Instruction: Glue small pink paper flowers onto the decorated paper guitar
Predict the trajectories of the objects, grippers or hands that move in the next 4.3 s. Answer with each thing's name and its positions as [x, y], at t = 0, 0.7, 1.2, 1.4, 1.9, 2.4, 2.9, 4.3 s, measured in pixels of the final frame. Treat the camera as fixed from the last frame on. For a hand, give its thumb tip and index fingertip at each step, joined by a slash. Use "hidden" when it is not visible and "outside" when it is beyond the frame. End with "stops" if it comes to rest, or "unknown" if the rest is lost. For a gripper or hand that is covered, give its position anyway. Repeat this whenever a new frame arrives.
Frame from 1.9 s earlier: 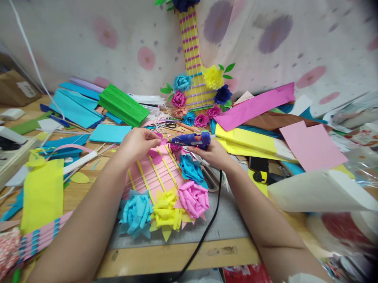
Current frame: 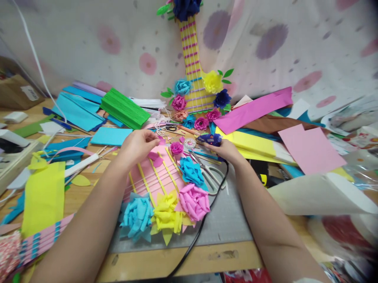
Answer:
small pink paper petal: [162, 142] [161, 142] [161, 140] [158, 138] [169, 139] [179, 140] [181, 143] hidden
left hand: [161, 141]/[158, 143] [160, 140]/[157, 143] [159, 139]/[157, 142] [157, 137]/[155, 140] [167, 138]/[165, 139] [175, 144]/[175, 147] [181, 142]/[176, 147] [184, 135]/[185, 138]
right hand: [204, 145]/[208, 145] [197, 148]/[198, 130] [175, 152]/[168, 140] [174, 151]/[167, 141] [178, 150]/[173, 145] [179, 150]/[176, 150] [183, 141]/[182, 135] [185, 141]/[178, 141]

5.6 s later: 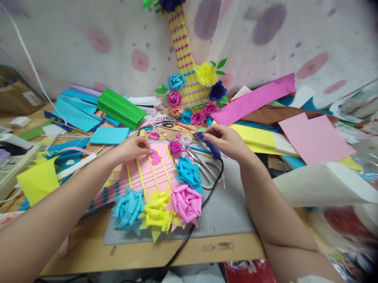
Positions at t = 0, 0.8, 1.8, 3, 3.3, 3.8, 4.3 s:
blue hot glue gun: [208, 142] [207, 139] [198, 140] [198, 138] [201, 137] [209, 135] [208, 138]
small pink paper petal: [152, 152] [151, 148] [162, 144] [166, 143] [167, 142] [165, 139] [170, 139]
left hand: [156, 153]/[150, 151] [149, 147]/[147, 151] [161, 143]/[160, 147] [168, 143]/[164, 145] [167, 143]/[164, 145] [167, 139]/[162, 142] [170, 141]/[165, 137]
right hand: [203, 135]/[203, 137] [203, 148]/[206, 147] [192, 149]/[191, 150] [193, 146]/[190, 145] [195, 145]/[192, 142] [203, 139]/[205, 141] [203, 135]/[215, 122]

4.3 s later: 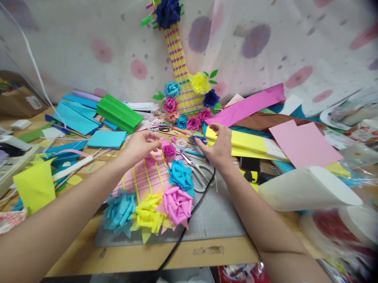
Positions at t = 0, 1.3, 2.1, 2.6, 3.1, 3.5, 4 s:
small pink paper petal: [164, 143] [171, 143] [176, 150] [173, 147] [171, 146] stops
left hand: [164, 145]/[160, 141] [172, 146]/[170, 146] [172, 154]/[171, 152] [169, 149]/[171, 147] stops
right hand: [196, 139]/[206, 127] [168, 150]/[175, 139] [178, 150]/[182, 147] [171, 153]/[174, 152] [171, 152]/[173, 152] [170, 154]/[168, 155] [170, 153]/[169, 155]

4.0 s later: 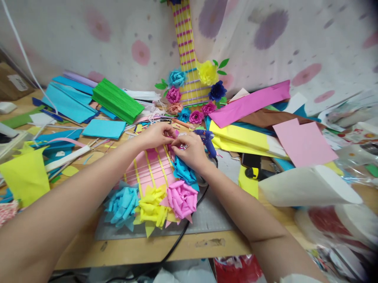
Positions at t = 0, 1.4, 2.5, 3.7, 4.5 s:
pink paper guitar with flowers: [151, 175] [151, 175] [151, 175] [150, 173] [154, 166]
left hand: [174, 141]/[175, 139] [170, 146]/[173, 137] [163, 136]/[164, 127] [142, 143]/[136, 146] [150, 137]/[144, 141]
right hand: [174, 146]/[172, 149] [183, 145]/[175, 147] [172, 151]/[167, 152] [183, 148]/[182, 151] [181, 143]/[174, 145]

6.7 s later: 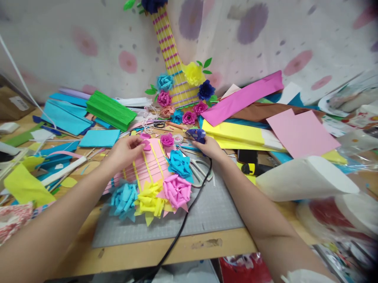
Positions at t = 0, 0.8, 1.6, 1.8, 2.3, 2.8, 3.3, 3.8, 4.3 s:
blue hot glue gun: [197, 136] [188, 140] [188, 139] [188, 139] [201, 133] [198, 137] stops
small pink paper petal: [146, 144] [155, 144] [157, 142] [157, 142] [155, 144] [154, 141] [146, 141] [135, 137] [148, 133]
left hand: [147, 145]/[146, 147] [159, 146]/[154, 151] [161, 148]/[157, 154] [162, 149]/[158, 155] [159, 145]/[155, 146] [158, 143]/[147, 137] [157, 142]/[148, 140] [152, 141]/[144, 137] [156, 140]/[149, 135]
right hand: [192, 142]/[195, 141] [182, 149]/[178, 143] [181, 149]/[177, 142] [181, 149]/[177, 142] [194, 137]/[195, 138] [191, 143]/[197, 135] [180, 144]/[178, 126] [164, 144]/[153, 135] [167, 142]/[160, 134]

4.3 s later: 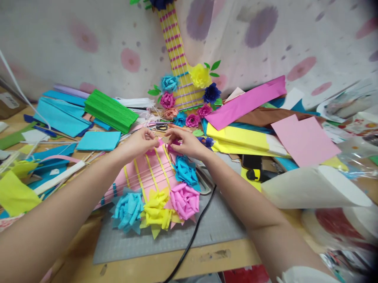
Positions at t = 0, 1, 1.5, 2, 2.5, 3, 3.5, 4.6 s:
small pink paper petal: [161, 142] [169, 145] stops
left hand: [162, 145]/[154, 140] [173, 145]/[163, 142] [171, 144]/[163, 143] [175, 145]/[166, 142] [175, 146]/[165, 142] [174, 143]/[166, 142] [168, 145]/[168, 142] [167, 144]/[167, 137]
right hand: [173, 147]/[165, 138] [173, 146]/[166, 135] [174, 147]/[167, 135] [173, 146]/[167, 135] [173, 146]/[168, 134] [173, 145]/[168, 134] [172, 146]/[170, 132] [170, 145]/[171, 132]

